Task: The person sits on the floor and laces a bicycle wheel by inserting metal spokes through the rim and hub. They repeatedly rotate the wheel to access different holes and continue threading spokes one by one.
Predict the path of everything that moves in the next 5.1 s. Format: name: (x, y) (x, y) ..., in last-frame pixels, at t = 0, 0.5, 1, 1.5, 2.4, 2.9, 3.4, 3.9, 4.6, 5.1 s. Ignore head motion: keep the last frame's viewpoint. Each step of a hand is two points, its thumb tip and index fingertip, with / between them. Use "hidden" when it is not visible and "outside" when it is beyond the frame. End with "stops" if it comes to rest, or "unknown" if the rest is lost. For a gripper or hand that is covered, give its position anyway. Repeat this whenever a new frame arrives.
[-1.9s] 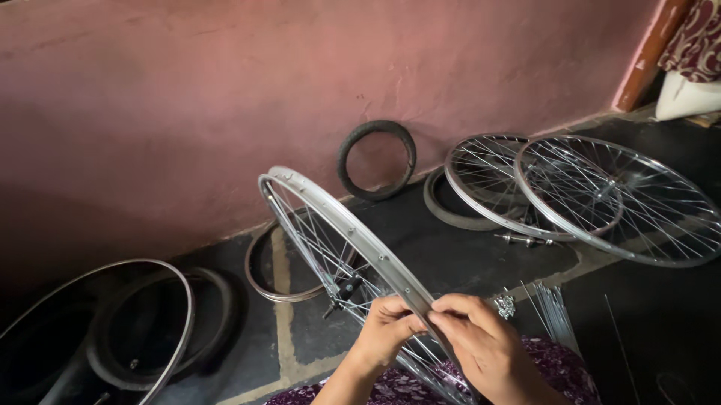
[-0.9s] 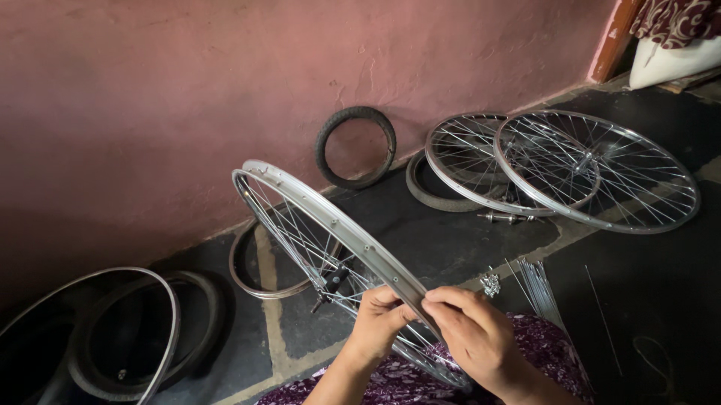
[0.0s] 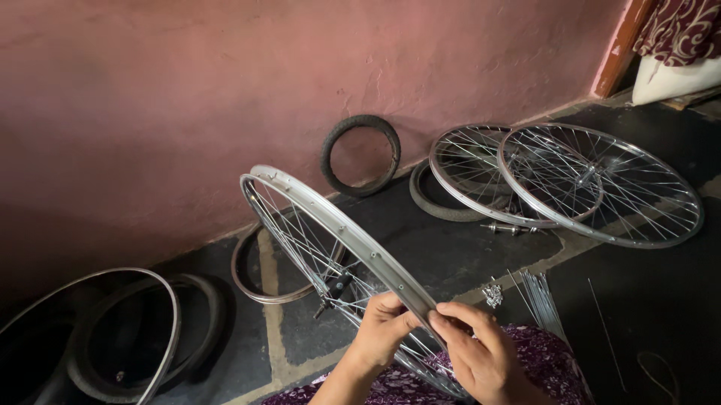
silver bicycle wheel with black hub: (347, 281) (348, 281) (347, 280) (347, 281) (348, 280) (344, 279) (347, 281) (338, 275) (314, 270) (316, 244)
left hand: (422, 316)/(428, 307) (423, 318)/(428, 312) (423, 316)/(433, 314) (421, 317)/(435, 316) (424, 318)/(439, 318) (349, 275)/(345, 256) (358, 254)/(366, 245) (323, 233)/(327, 228) (302, 291)/(267, 221) (259, 242)/(270, 189)
right hand: (446, 329)/(437, 310) (462, 327)/(465, 303) (463, 331)/(464, 306) (462, 330)/(461, 305) (464, 337)/(462, 312) (450, 345)/(452, 312) (448, 350)/(451, 325) (437, 329)/(422, 307) outside/(330, 375) (366, 302)/(352, 296)

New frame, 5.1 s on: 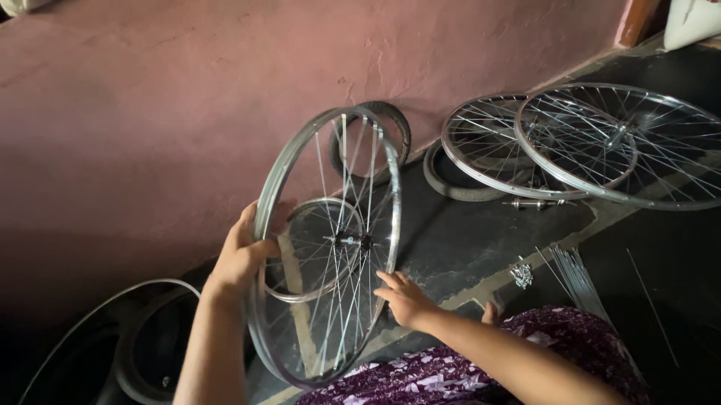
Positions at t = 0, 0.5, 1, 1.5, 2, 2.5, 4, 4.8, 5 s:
silver bicycle wheel with black hub: (332, 244) (329, 236) (321, 239) (322, 241) (323, 257) (335, 253) (333, 263) (330, 245) (329, 244)
left hand: (274, 251)/(279, 195) (270, 226)/(283, 196) (267, 234)/(272, 214) (270, 240)/(273, 221) (267, 289)/(270, 253) (295, 325)/(298, 284) (333, 297)/(327, 269) (313, 325)/(307, 314) (311, 331)/(307, 317)
right hand: (391, 296)/(375, 291) (380, 298)/(360, 285) (327, 228)/(313, 214) (314, 227)/(303, 214) (308, 243)/(301, 234) (317, 251)/(316, 247) (326, 271)/(320, 270) (518, 262)/(517, 263) (518, 264)/(517, 266)

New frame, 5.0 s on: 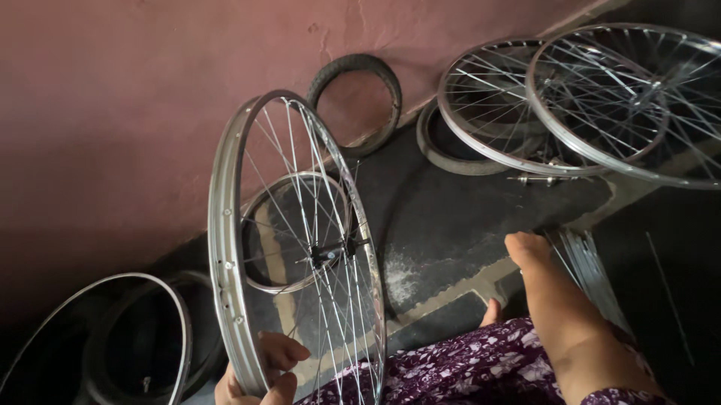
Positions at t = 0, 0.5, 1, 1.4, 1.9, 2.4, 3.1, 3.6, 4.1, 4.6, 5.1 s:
silver bicycle wheel with black hub: (302, 259) (300, 266) (326, 276) (364, 308) (368, 308) (366, 306) (366, 326) (362, 327) (360, 326) (363, 328) (359, 317)
left hand: (285, 372)/(280, 355) (294, 366)/(290, 348) (390, 302)/(385, 286) outside/(474, 383) (458, 376)/(456, 360) (445, 358)/(454, 350) (447, 355)/(456, 347) (451, 355)/(460, 349) (454, 358)/(463, 350) (455, 372)/(462, 357) (453, 375)/(460, 363)
right hand: (519, 245)/(516, 246) (493, 239)/(492, 232) outside/(441, 394) outside outside outside (490, 394)/(485, 390) outside/(477, 399) outside/(481, 398) outside/(477, 402) outside/(518, 389)

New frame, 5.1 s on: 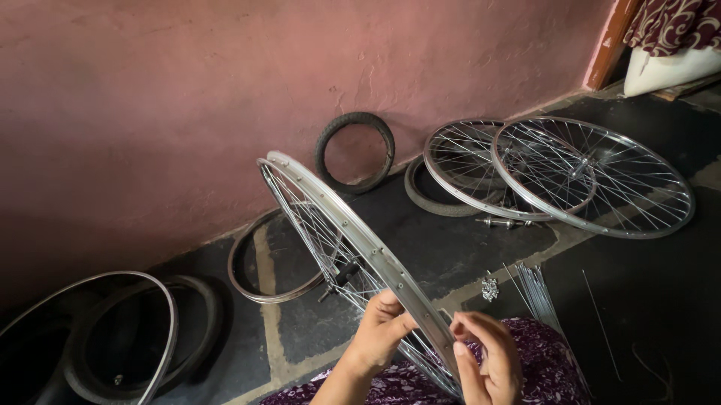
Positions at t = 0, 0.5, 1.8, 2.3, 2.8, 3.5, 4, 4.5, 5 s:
left hand: (419, 316)/(425, 310) (420, 314)/(425, 310) (424, 318)/(428, 319) (373, 292)/(377, 284) (374, 253)/(378, 249) (368, 255)/(380, 255) (368, 255)/(381, 255) (368, 253)/(380, 254) (361, 250)/(371, 226)
right hand: (458, 349)/(464, 323) (458, 362)/(469, 329) (459, 362)/(461, 332) (452, 348)/(457, 322) (455, 342)/(459, 324) (447, 343)/(453, 329) (447, 336)/(455, 321) (441, 309)/(459, 305) (443, 322)/(459, 312)

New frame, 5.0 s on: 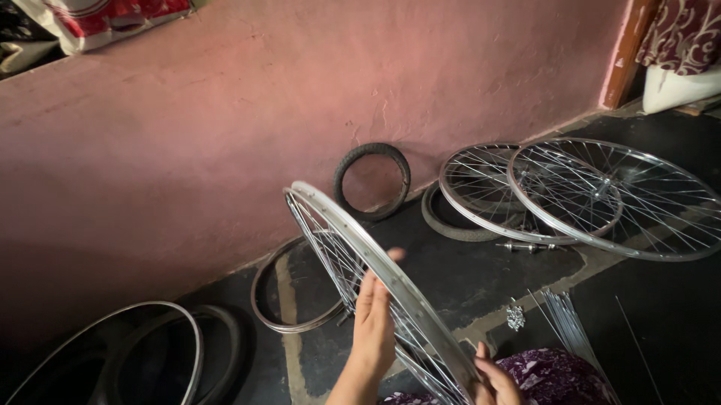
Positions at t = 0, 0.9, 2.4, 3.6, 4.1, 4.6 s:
silver bicycle wheel with black hub: (376, 298) (324, 280) (335, 276) (326, 279) (328, 283) (333, 282)
left hand: (382, 283)/(391, 257) (256, 316)/(262, 266) (264, 322)/(283, 266) (273, 322)/(279, 275) (274, 336)/(279, 286) (281, 353)/(286, 296)
right hand: (469, 355)/(486, 344) (388, 318)/(370, 308) (372, 247)/(374, 241) (329, 280)/(305, 259) (316, 284)/(300, 266) (315, 277)/(305, 260)

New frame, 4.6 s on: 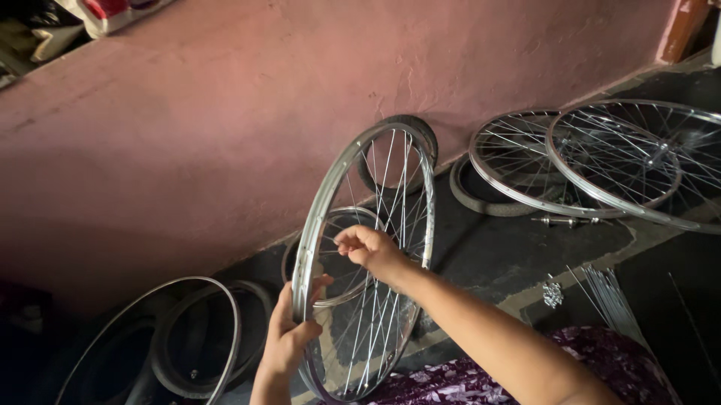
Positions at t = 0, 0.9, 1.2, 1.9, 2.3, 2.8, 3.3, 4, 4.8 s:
silver bicycle wheel with black hub: (365, 261) (369, 261) (372, 268) (363, 261) (360, 261) (365, 249) (391, 242) (420, 269) (424, 273)
left hand: (317, 331)/(319, 276) (358, 376)/(343, 327) (360, 329)/(326, 298) (341, 348)/(334, 296) (314, 339)/(322, 313) (345, 343)/(346, 309) (419, 294)/(403, 251) (473, 313)/(479, 309) (479, 323)/(485, 317)
right hand: (347, 256)/(336, 239) (353, 249)/(347, 256) (357, 274)/(351, 279) (527, 262)/(521, 256) (552, 265)/(557, 270) (534, 254)/(538, 257) (466, 386)/(464, 381) outside (539, 344)/(532, 326)

